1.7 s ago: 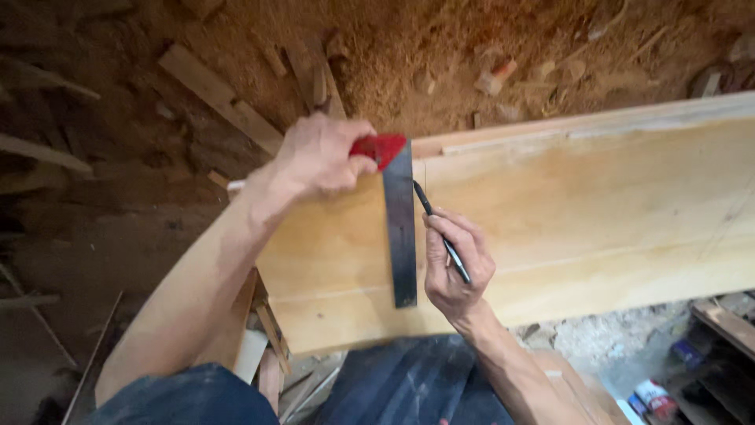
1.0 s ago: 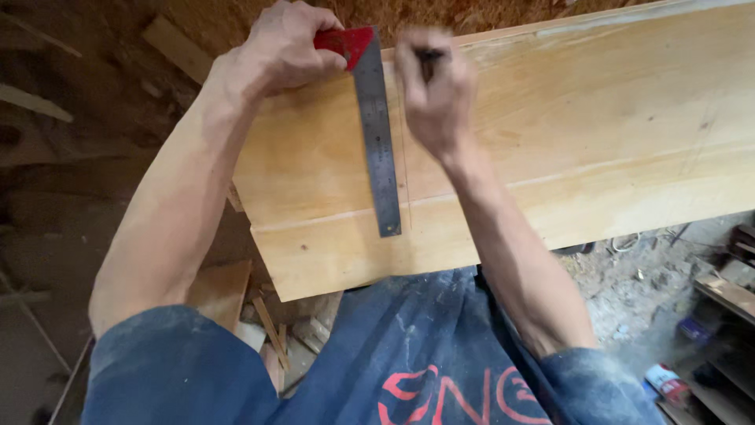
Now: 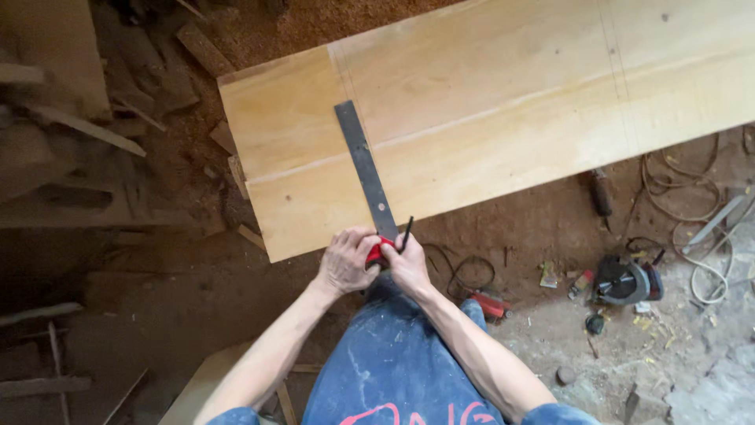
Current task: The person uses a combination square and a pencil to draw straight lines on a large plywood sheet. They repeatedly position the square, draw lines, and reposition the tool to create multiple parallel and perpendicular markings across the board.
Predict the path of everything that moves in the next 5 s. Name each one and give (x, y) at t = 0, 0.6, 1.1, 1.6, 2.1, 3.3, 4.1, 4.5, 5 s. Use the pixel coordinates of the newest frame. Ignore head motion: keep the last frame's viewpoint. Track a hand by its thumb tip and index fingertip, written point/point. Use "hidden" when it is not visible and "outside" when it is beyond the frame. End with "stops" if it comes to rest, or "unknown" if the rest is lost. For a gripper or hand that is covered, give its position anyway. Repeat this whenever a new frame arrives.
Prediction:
black pencil: (407, 233) (395, 232) (431, 231) (384, 187) (432, 250) (402, 195) (419, 219) (400, 189) (453, 268)
left hand: (373, 262)/(376, 238) (353, 257)/(369, 226) (361, 260)/(369, 228) (361, 259)/(371, 225) (362, 257)/(373, 226) (369, 257)/(380, 224) (365, 257)/(380, 224) (365, 258)/(381, 220) (365, 252)/(375, 227)
right hand: (384, 244)/(397, 249) (372, 243)/(385, 246) (420, 226)/(415, 234) (378, 185)/(379, 176) (423, 244)/(423, 238) (398, 191)/(398, 183) (414, 218)/(414, 213) (394, 186)/(394, 179) (445, 263)/(445, 258)

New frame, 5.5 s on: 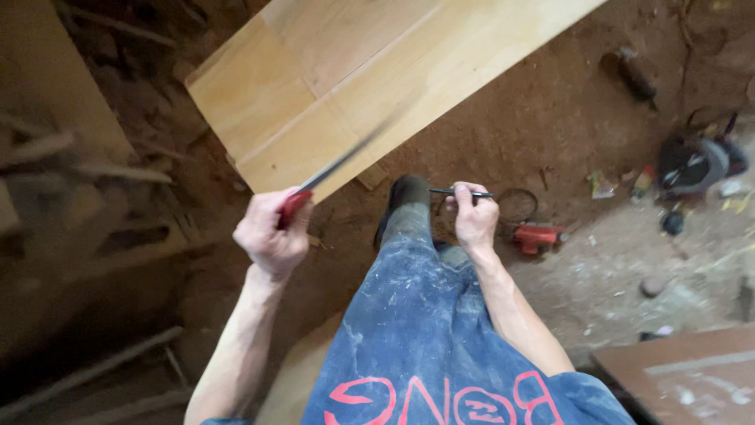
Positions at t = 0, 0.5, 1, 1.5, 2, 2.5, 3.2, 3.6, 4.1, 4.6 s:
steel square with red handle: (332, 169) (367, 174) (361, 173) (363, 172) (359, 172) (362, 171) (364, 169) (364, 169) (432, 188) (667, 107)
black pencil: (460, 192) (442, 207) (401, 202) (396, 192) (396, 187) (409, 194) (406, 197) (404, 182) (442, 209) hidden
left hand: (309, 198)/(295, 191) (346, 181)/(346, 173) (349, 183)/(349, 174) (347, 184)/(345, 174) (348, 182)/(346, 175) (351, 183)/(349, 174) (356, 179)/(354, 169) (357, 178)/(354, 171) (408, 199)/(410, 190) (568, 190)/(587, 162)
right hand: (462, 184)/(456, 186) (441, 199)/(435, 200) (411, 201)/(405, 198) (405, 191)/(398, 187) (402, 182)/(395, 180) (419, 190)/(411, 188) (416, 193)/(408, 192) (412, 176)/(406, 175) (469, 185)/(448, 189) (636, 110)/(633, 124)

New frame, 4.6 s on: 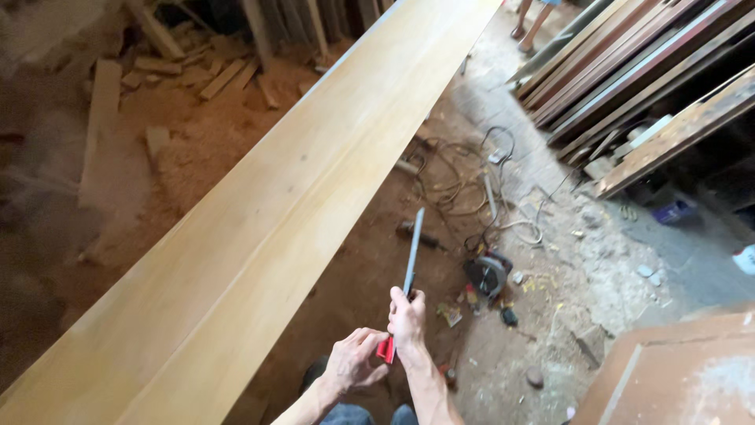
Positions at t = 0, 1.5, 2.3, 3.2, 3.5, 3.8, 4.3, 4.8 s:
steel square with red handle: (408, 283) (334, 52) (333, 52) (370, 4) outside outside (464, 104) (449, 112)
black pencil: hidden (342, 67) (338, 67) (377, 18) outside (443, 4) (467, 115) (452, 127)
long wooden board with pencil lines: (271, 224) (271, 224) (380, 101) (392, 40) outside outside (410, 91) (397, 108)
left hand: (387, 365)/(385, 339) (344, 99)/(324, 90) (343, 71)/(323, 73) (368, 35)/(340, 53) outside (402, 38)/(400, 39) (433, 145)/(429, 142) (421, 159)/(421, 149)
right hand: (395, 291)/(400, 298) (349, 80)/(337, 60) (345, 65)/(342, 61) (381, 16)/(379, 8) outside outside (460, 101)/(462, 99) (455, 120)/(454, 114)

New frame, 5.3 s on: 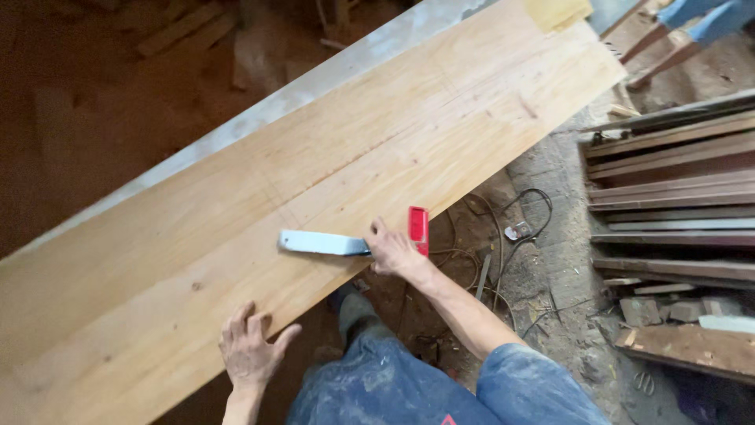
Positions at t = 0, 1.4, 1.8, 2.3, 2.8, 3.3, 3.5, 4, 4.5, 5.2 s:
steel square with red handle: (354, 246) (292, 249) (292, 249) (172, 368) outside outside outside outside outside hidden
long wooden board with pencil lines: (295, 207) (309, 207) (226, 210) (34, 279) stops
left hand: (292, 323)/(265, 315) (213, 345)/(224, 346) (257, 308)/(269, 312) (217, 348)/(220, 347) outside outside outside outside outside unknown
right hand: (371, 267)/(369, 233) (427, 198)/(451, 209) unknown

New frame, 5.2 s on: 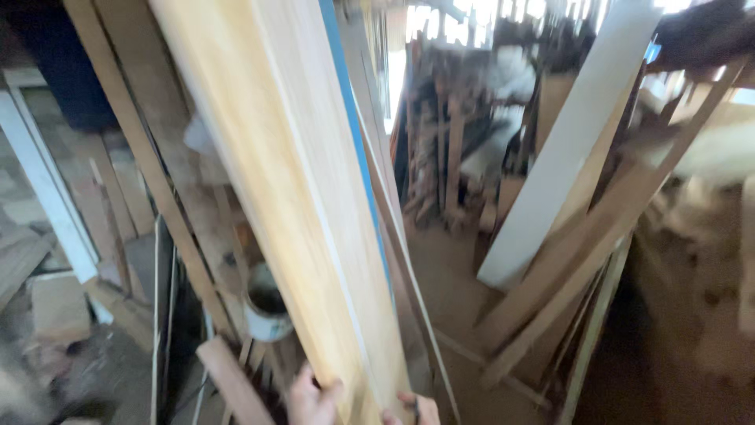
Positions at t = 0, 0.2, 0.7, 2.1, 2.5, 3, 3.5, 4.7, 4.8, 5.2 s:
long wooden board with pale stripe: (301, 213) (298, 147) (439, 147) outside outside outside outside outside hidden hidden
left hand: (333, 364)/(324, 346) (377, 366)/(364, 343) unknown
right hand: (383, 396)/(405, 372) (354, 342)/(383, 309) (503, 329)/(515, 329) outside outside outside outside unknown

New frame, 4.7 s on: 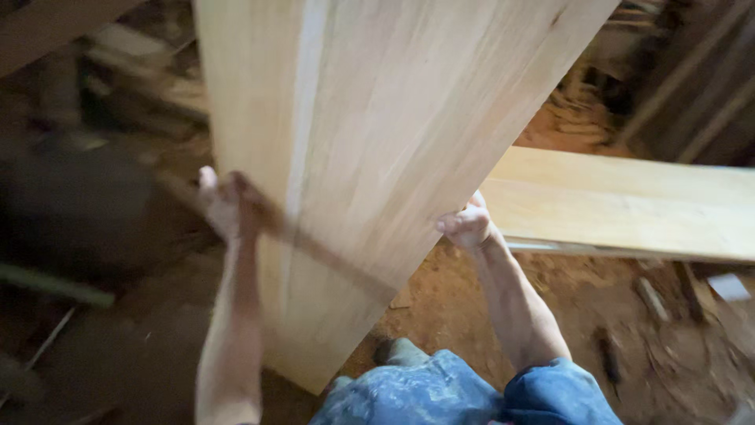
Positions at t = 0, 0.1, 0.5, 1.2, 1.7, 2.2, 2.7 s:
black pencil: hidden hidden (527, 256) (649, 282) (661, 287) (716, 268) (738, 198)
long wooden board with pale stripe: (366, 159) (379, 167) (423, 146) (649, 184) (680, 218) (737, 216) (707, 205)
left hand: (238, 181)/(228, 182) (233, 182)/(243, 192) (299, 204)/(298, 218) (519, 154)/(498, 167) (585, 162)/(558, 171) (660, 151)/(630, 162) (703, 170)/(689, 153)
right hand: (449, 228)/(432, 207) (465, 233)/(455, 219) (507, 245)/(503, 245) (639, 259)/(625, 263) (654, 266)/(639, 271) (704, 251)/(692, 265) (726, 200)/(722, 205)

